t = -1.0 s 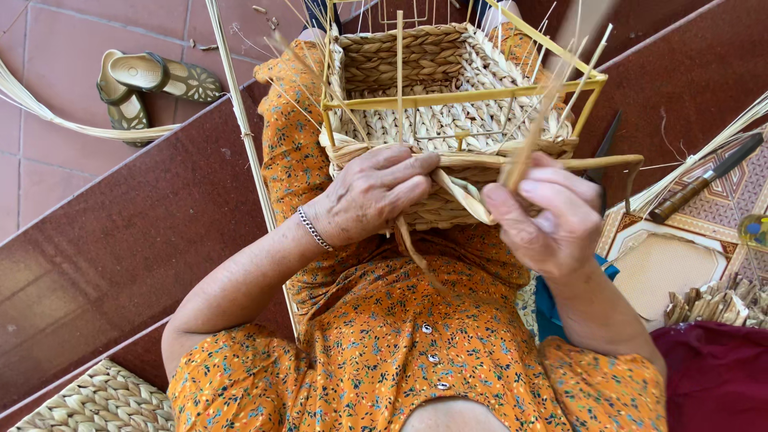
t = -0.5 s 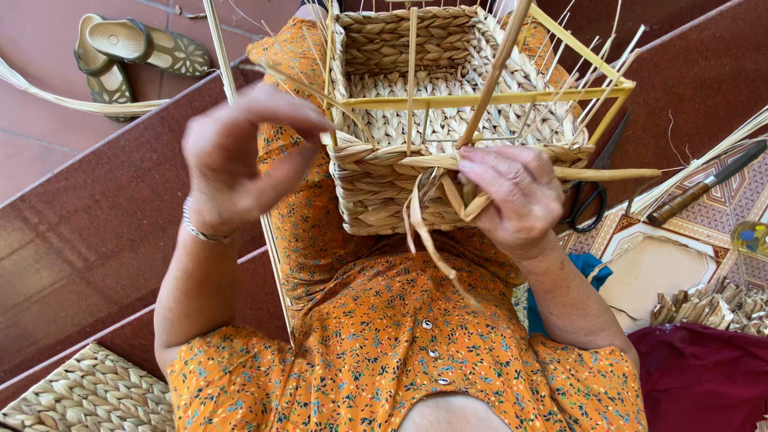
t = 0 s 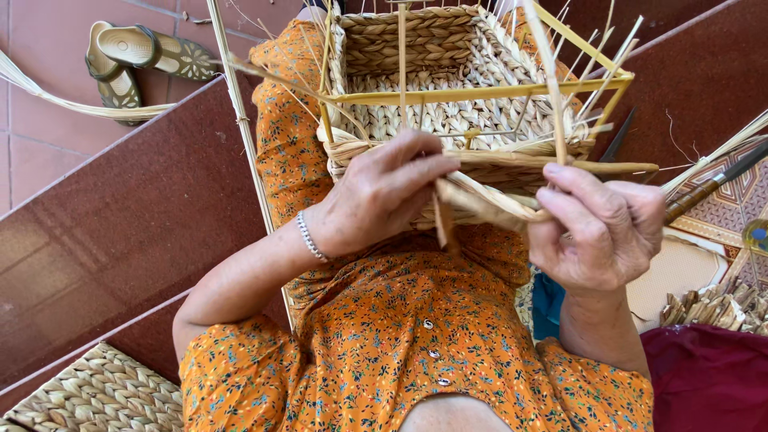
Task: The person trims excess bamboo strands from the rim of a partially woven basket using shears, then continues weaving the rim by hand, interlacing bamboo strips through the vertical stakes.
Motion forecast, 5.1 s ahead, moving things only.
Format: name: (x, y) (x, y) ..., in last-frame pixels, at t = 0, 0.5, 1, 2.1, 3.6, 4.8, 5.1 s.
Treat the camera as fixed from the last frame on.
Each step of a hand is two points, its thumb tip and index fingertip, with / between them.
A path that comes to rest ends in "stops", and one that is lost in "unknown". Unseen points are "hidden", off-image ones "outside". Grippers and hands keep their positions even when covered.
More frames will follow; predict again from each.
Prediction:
tan weaving strand: (559, 150) (570, 133) (580, 126) (568, 173) (492, 104) (479, 265) (360, 233)
left hand: (434, 187)/(452, 154) (458, 189)/(477, 148) (461, 168)/(470, 135) (445, 212)/(466, 186) (436, 206)/(448, 193) (416, 160)/(465, 152) (417, 165)/(454, 159)
right hand: (539, 192)/(543, 197) (553, 165)/(560, 163) (478, 226)/(469, 207) (513, 215)/(517, 206) (477, 166)/(475, 156) (427, 197)/(449, 158) (433, 194)/(451, 156)

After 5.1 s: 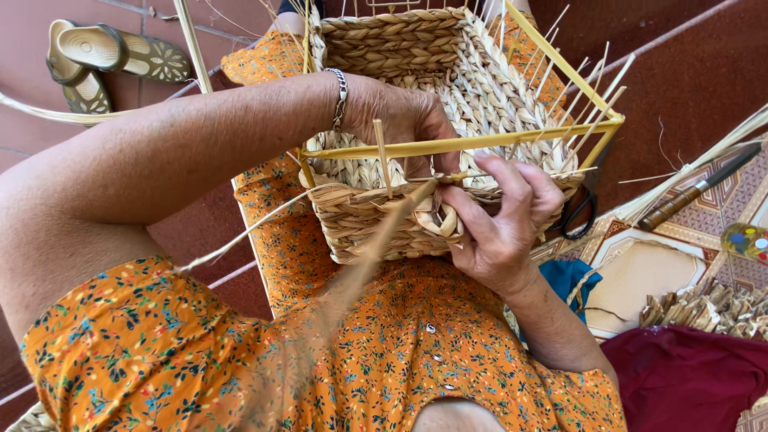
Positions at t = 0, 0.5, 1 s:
tan weaving strand: (366, 258) (428, 282) (426, 225)
left hand: (418, 190)/(452, 182) (410, 148)/(415, 152) (413, 125)/(437, 115)
right hand: (435, 224)/(451, 187) (438, 210)/(460, 203) (426, 206)/(427, 187)

